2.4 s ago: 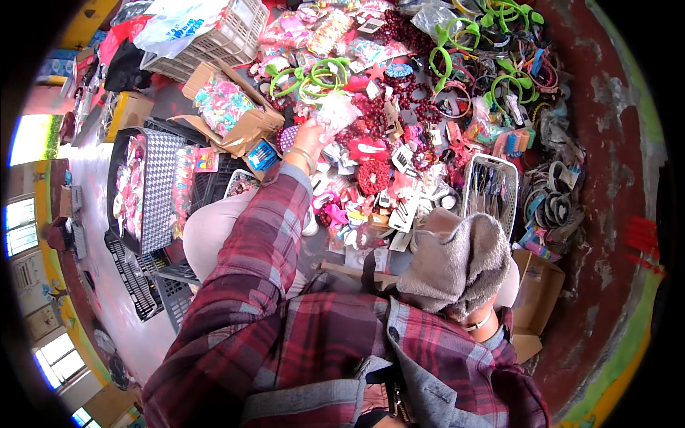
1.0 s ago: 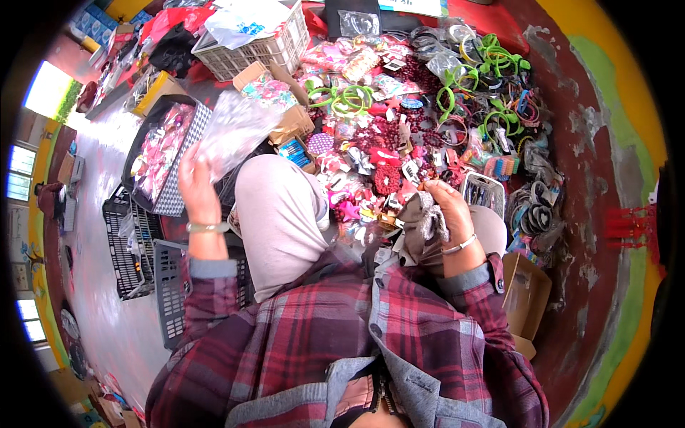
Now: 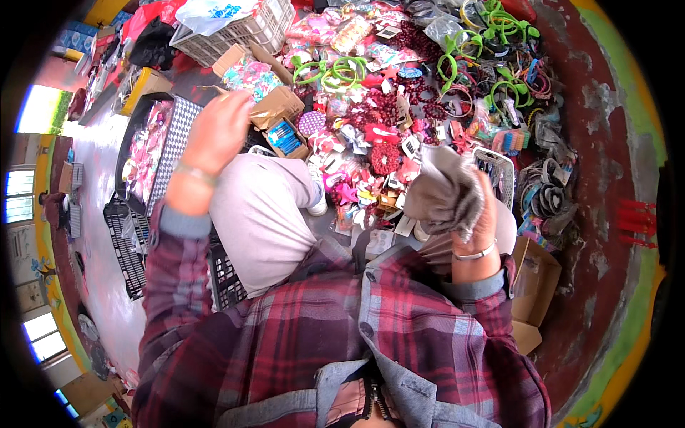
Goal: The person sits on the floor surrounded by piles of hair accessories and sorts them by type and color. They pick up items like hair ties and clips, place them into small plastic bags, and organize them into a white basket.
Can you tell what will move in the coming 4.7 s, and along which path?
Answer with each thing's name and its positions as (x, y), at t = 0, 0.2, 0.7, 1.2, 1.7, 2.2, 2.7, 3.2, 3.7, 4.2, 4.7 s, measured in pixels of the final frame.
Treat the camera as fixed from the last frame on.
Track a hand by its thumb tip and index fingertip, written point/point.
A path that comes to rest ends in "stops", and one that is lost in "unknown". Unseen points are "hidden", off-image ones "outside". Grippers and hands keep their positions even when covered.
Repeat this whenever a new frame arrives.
gray fleece cloth: (442, 193) (449, 194) (429, 179) (445, 185) (418, 223) (467, 290) (561, 320) (504, 326) (497, 319) stops
red feather hair accessory: (381, 135) (381, 135) (381, 135) (379, 116) (416, 115) (386, 166) (393, 168) (401, 173) (386, 169) (383, 171) (386, 176)
left hand: (246, 105)/(248, 94) (344, 88)/(344, 83) (376, 146)/(376, 129) (374, 116)/(379, 118) (394, 94)/(417, 95) (367, 152)/(382, 141) (381, 154)/(391, 145) (390, 159)/(395, 151) (376, 157)/(379, 152) (374, 159)/(376, 156) (378, 163)/(380, 158)
right hand: (478, 166)/(457, 159) (483, 190)/(461, 192) (416, 204)/(414, 217) (446, 197)/(437, 208) (433, 190)/(419, 189) (485, 252)/(480, 236) (572, 322)/(575, 309) (487, 323)/(486, 319) (509, 295)/(511, 293) stops

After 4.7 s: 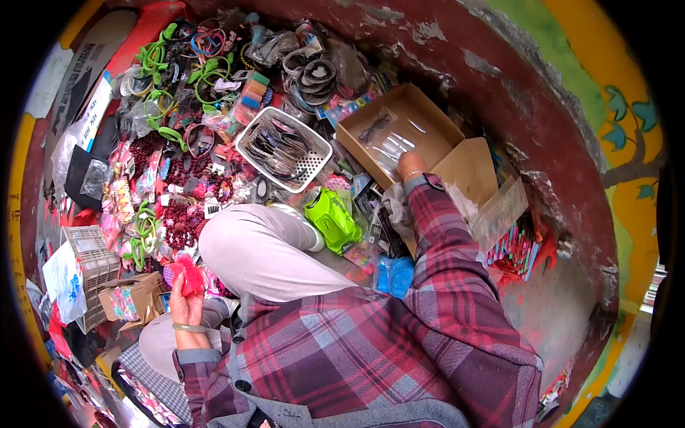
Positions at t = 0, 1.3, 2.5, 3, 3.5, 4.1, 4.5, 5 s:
red feather hair accessory: (187, 275) (105, 304) (100, 259) (100, 247) (99, 201) (120, 233) (126, 225) (139, 236)
small clear plastic bag: (395, 149) (93, 241) (107, 243) (96, 268) (91, 250) (99, 255) (99, 253) (107, 258)
left hand: (180, 273)/(183, 264) (100, 319)/(96, 286) (88, 272)/(95, 242) (95, 257)/(94, 243) (94, 261)/(96, 241) (97, 258)/(103, 235) (101, 259)/(105, 234) (105, 254)/(109, 239)
right hand: (403, 161)/(403, 161) (101, 198)/(104, 198) (127, 226)/(126, 222) (105, 259)/(105, 246) (102, 203)/(94, 196) (122, 219)/(108, 221) (126, 215)/(119, 212) (135, 222)/(129, 221)

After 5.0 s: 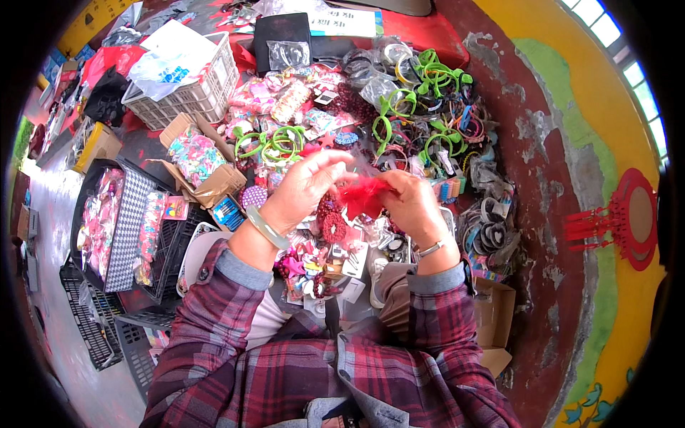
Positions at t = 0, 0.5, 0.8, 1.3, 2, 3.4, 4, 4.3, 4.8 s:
red feather hair accessory: (364, 196) (364, 203) (357, 208) (351, 202) (367, 179) (357, 188) (368, 187) (372, 185) (363, 195)
small clear plastic bag: (355, 182) (353, 206) (350, 207) (348, 194) (349, 188) (353, 185) (358, 196) stops
left hand: (337, 165)/(349, 159) (353, 182)/(345, 188) (348, 187)/(338, 191) (341, 181)/(344, 183) (336, 189)/(332, 182) (339, 181)/(337, 180) (346, 190)/(346, 186) (345, 189)/(345, 186) (340, 192)/(345, 182)
right hand: (386, 192)/(380, 181) (389, 199)/(377, 186) (382, 207)/(371, 193) (370, 204)/(361, 192) (384, 181)/(384, 175) (373, 193)/(376, 188) (379, 188)/(381, 175) (388, 190)/(392, 179) (378, 199)/(380, 188)

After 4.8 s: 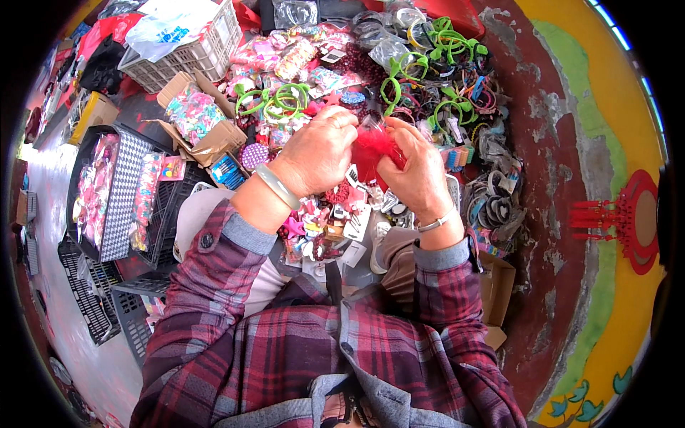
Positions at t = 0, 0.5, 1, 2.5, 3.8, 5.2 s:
red feather hair accessory: (374, 151) (381, 162) (380, 151) (376, 137) (378, 142) (363, 145)
left hand: (349, 146)/(355, 136) (356, 163)/(358, 155) (356, 142)/(345, 140) (365, 157)/(357, 159) (372, 156)/(367, 160) (364, 132)/(369, 122)
right hand: (389, 156)/(392, 144) (389, 155)/(390, 141) (397, 146)/(393, 137) (372, 145)/(381, 141) (398, 137)/(395, 129) (385, 135)/(377, 131)

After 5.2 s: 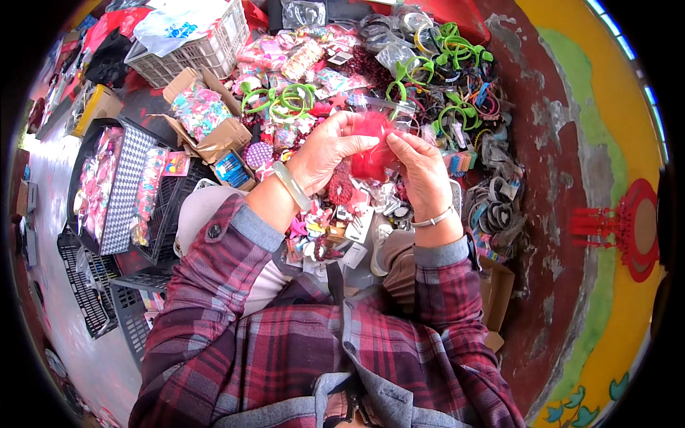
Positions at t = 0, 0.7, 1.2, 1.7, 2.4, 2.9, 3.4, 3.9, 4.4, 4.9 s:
red feather hair accessory: (370, 147) (373, 150) (371, 149) (364, 163) (369, 176) (374, 164) (343, 129) (352, 134) (369, 148) (373, 157)
small clear plastic bag: (374, 142) (375, 145) (373, 145) (363, 158) (368, 177) (376, 160) (346, 128) (353, 132) (369, 148) (372, 158)
left hand: (372, 134)/(377, 124) (364, 123)/(377, 124) (358, 112)/(373, 113) (362, 125)/(371, 123) (373, 153)/(384, 138) (371, 141)/(381, 131) (325, 99)/(335, 95) (339, 106)/(350, 103) (357, 118)/(368, 115) (353, 124)/(367, 119)
right hand: (392, 138)/(384, 133) (404, 134)/(399, 129) (407, 133)/(399, 130) (401, 137)/(405, 124) (385, 149)/(387, 149) (420, 128)/(422, 126) (450, 132)/(448, 124) (426, 129)/(426, 123) (403, 136)/(396, 130) (406, 136)/(399, 125)

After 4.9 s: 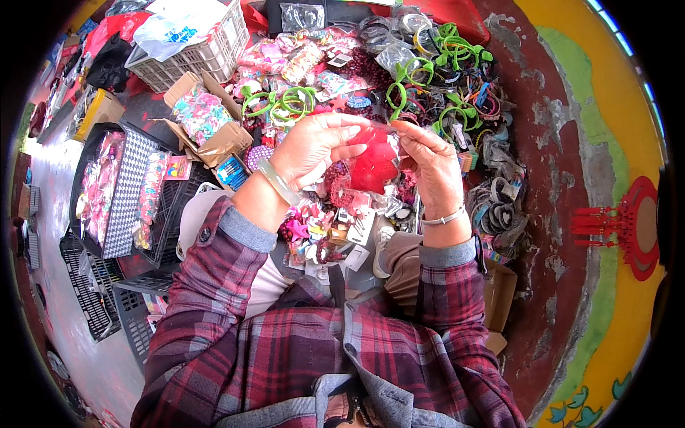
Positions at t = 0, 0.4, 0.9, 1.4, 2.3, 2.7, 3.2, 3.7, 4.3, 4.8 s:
red feather hair accessory: (372, 160) (376, 166) (370, 151) (377, 159) (364, 181) (368, 168) (372, 168) (372, 139) (122, 164) (114, 184)
small clear plastic bag: (372, 162) (375, 167) (370, 154) (377, 160) (363, 183) (367, 171) (371, 171) (373, 141) (126, 164) (114, 184)
left hand: (353, 127)/(367, 122) (346, 124)/(361, 123) (354, 122)/(363, 109) (366, 135)/(376, 117) (362, 168)/(370, 163) (350, 155)/(355, 155) (355, 140)/(356, 145) (344, 117)/(345, 123) (109, 186)/(109, 182) (131, 207)/(134, 203)
right hand: (405, 139)/(398, 128) (411, 139)/(404, 137) (422, 139)/(414, 132) (397, 144)/(392, 139) (380, 165)/(382, 158) (393, 157)/(395, 153) (412, 144)/(408, 148) (450, 121)/(439, 135) (414, 120)/(410, 137) (401, 127)/(399, 142)

